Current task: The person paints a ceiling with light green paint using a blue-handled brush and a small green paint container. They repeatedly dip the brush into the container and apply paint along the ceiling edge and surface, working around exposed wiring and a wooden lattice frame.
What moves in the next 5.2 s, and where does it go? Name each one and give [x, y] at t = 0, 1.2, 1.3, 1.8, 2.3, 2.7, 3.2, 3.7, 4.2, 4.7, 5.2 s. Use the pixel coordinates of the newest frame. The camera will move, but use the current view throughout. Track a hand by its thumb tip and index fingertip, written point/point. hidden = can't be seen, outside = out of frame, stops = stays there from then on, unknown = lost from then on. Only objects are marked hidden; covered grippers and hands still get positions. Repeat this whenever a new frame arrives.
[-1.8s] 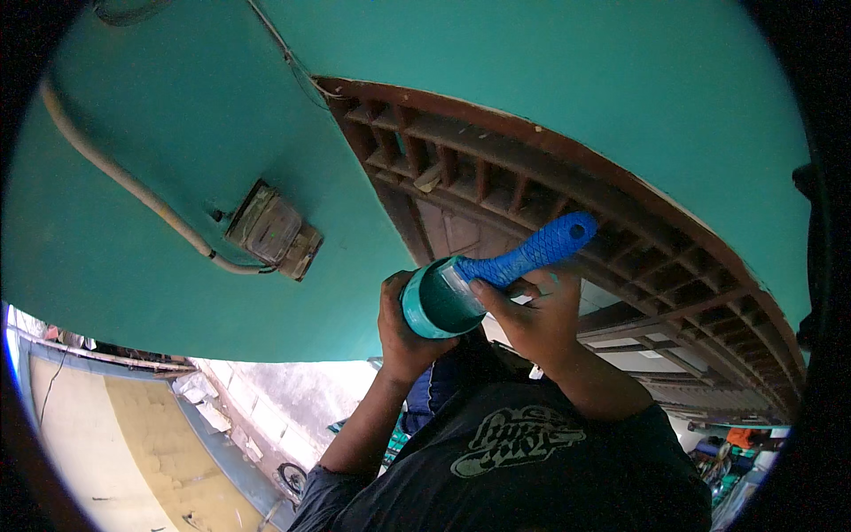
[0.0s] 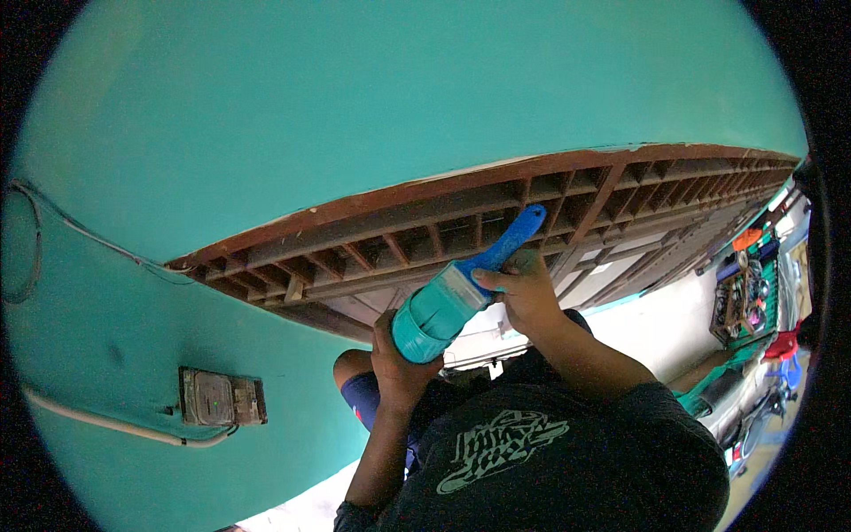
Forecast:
blue-handled paintbrush: [479, 273] [487, 275] [486, 274] [472, 292] [484, 272] [480, 262] [441, 238] [415, 228] [402, 257] [397, 246] [348, 212]
small green paint container: [423, 329] [419, 334] [416, 334] [424, 332] [414, 330] [417, 326] [384, 300] [349, 304] [368, 306] [367, 311] [364, 289]
left hand: [438, 348]/[396, 312] [436, 351]/[390, 318] [436, 352]/[388, 320] [443, 351]/[399, 319] [441, 344]/[388, 316] [445, 345]/[393, 314] [416, 322]/[357, 296] [384, 321]/[319, 296] [389, 328]/[335, 304] [386, 332]/[334, 308] [391, 313]/[335, 286]
right hand: [473, 275]/[472, 260] [484, 280]/[491, 272] [486, 281]/[494, 266] [466, 302]/[473, 272] [471, 298]/[475, 264] [478, 285]/[476, 261] [439, 265]/[436, 235] [418, 238]/[418, 217] [388, 280]/[395, 251] [394, 263]/[400, 238] [351, 217]/[349, 197]

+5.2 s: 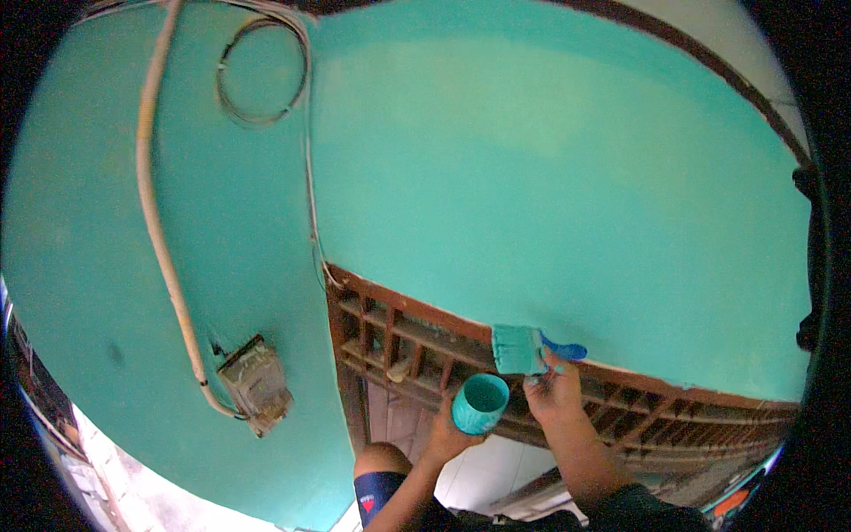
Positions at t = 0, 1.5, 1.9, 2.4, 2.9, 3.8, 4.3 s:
blue-handled paintbrush: [540, 347] [320, 187] [336, 18] [335, 169] [318, 165] [320, 222] [332, 101]
small green paint container: [480, 404] [455, 395] stops
left hand: [487, 432]/[459, 390] [456, 417]/[433, 385] stops
right hand: [544, 350]/[543, 339] [332, 172]/[324, 164] [333, 39]/[341, 26] [341, 159]/[326, 153] [326, 151]/[324, 143] [336, 210]/[338, 205] [345, 104]/[345, 98]

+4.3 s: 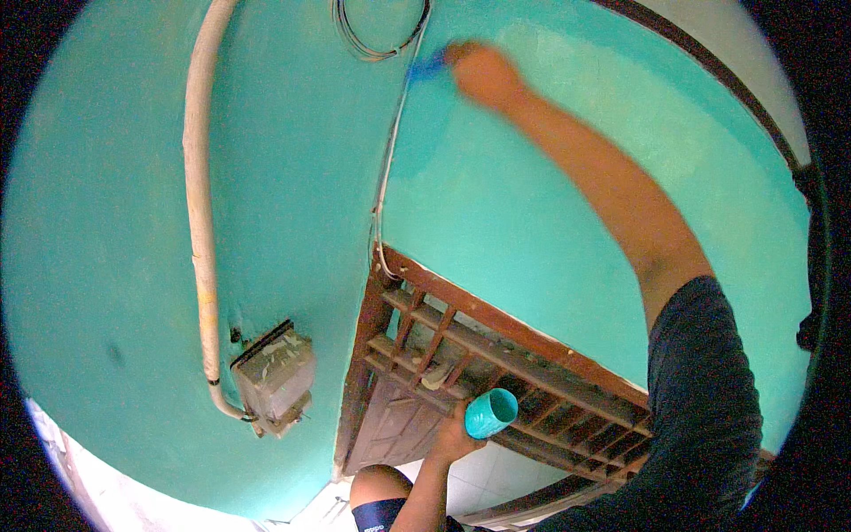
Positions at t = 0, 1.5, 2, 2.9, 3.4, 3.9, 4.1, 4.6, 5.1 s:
blue-handled paintbrush: [437, 63] [397, 227] [460, 68] [432, 174] [477, 109] [564, 17] [493, 148] [509, 116] [519, 81]
small green paint container: [491, 414] [491, 417] [495, 417] [486, 413] [479, 413] [475, 416] [479, 414] [478, 414] [466, 417]
left hand: [486, 436]/[470, 400] [483, 440]/[472, 408] [488, 442]/[477, 404] [483, 436]/[467, 402] [479, 437]/[459, 403] [474, 440]/[455, 405] [475, 438]/[457, 408] [471, 439]/[450, 408] [465, 441]/[445, 410]
right hand: [453, 70]/[453, 64] [411, 211]/[396, 206] [481, 81]/[474, 70] [451, 173]/[457, 164] [504, 111]/[487, 95] [571, 41]/[561, 22] [521, 141]/[509, 129] [531, 109]/[521, 96] [526, 74]/[549, 69]

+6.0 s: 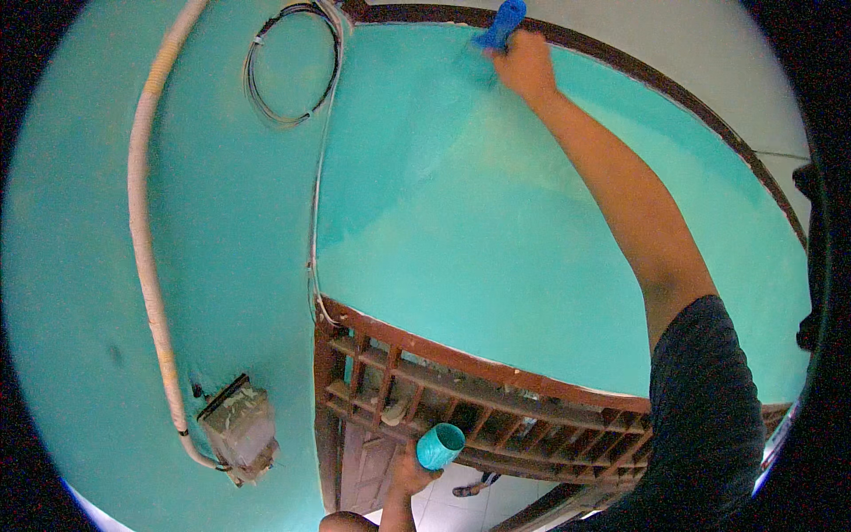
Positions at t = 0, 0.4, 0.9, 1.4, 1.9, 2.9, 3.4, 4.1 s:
blue-handled paintbrush: [495, 37] [426, 178] [430, 207] [489, 88] [399, 168] [321, 242] [333, 210] [426, 158]
right hand: [471, 64]/[487, 58] [437, 187]/[448, 175] [450, 199]/[442, 189] [475, 112]/[478, 97] [391, 204]/[405, 196] [337, 263]/[339, 252] [339, 232]/[346, 224] [420, 178]/[421, 163]

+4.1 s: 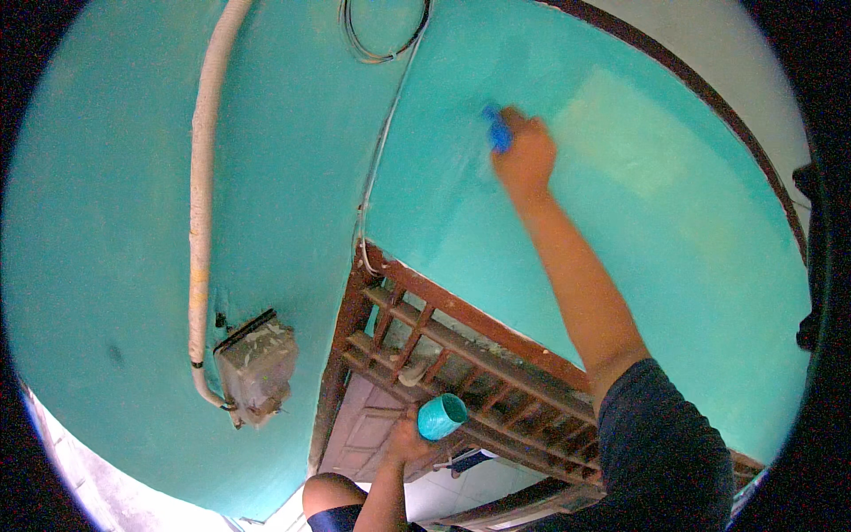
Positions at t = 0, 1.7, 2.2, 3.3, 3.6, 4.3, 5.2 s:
blue-handled paintbrush: [497, 128] [545, 126] [464, 214] [604, 77] [471, 238] [520, 194] [592, 84]
right hand: [488, 145]/[492, 131] [538, 136]/[546, 128] [457, 232]/[455, 209] [586, 90]/[592, 94] [494, 227]/[490, 215] [534, 191]/[527, 174] [600, 95]/[596, 75]

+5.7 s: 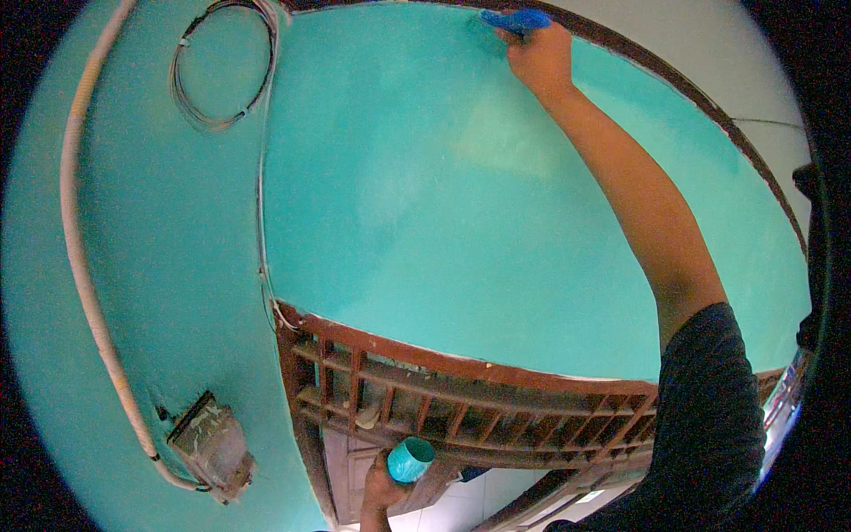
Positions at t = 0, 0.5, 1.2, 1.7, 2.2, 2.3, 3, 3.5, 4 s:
blue-handled paintbrush: [503, 23] [483, 74] [422, 210] [538, 427] [537, 477] [539, 478] [606, 448] [597, 460] [549, 480]
small green paint container: [410, 459] [415, 462] [412, 461] [413, 453] [451, 478] [464, 483] [510, 487] [516, 494] [502, 496]
left hand: [415, 479]/[392, 454] [416, 485]/[396, 455] [421, 481]/[392, 450] [420, 475]/[392, 444] [466, 498]/[439, 466] [475, 502]/[450, 471] [521, 508]/[492, 467] [525, 510]/[497, 469] [517, 512]/[481, 472]
right hand: [495, 44]/[502, 34] [470, 89]/[487, 89] [409, 237]/[425, 234] [531, 422]/[532, 411] [533, 480]/[531, 471] [543, 477]/[540, 469] [607, 460]/[611, 435] [585, 473]/[587, 458] [554, 492]/[550, 475]

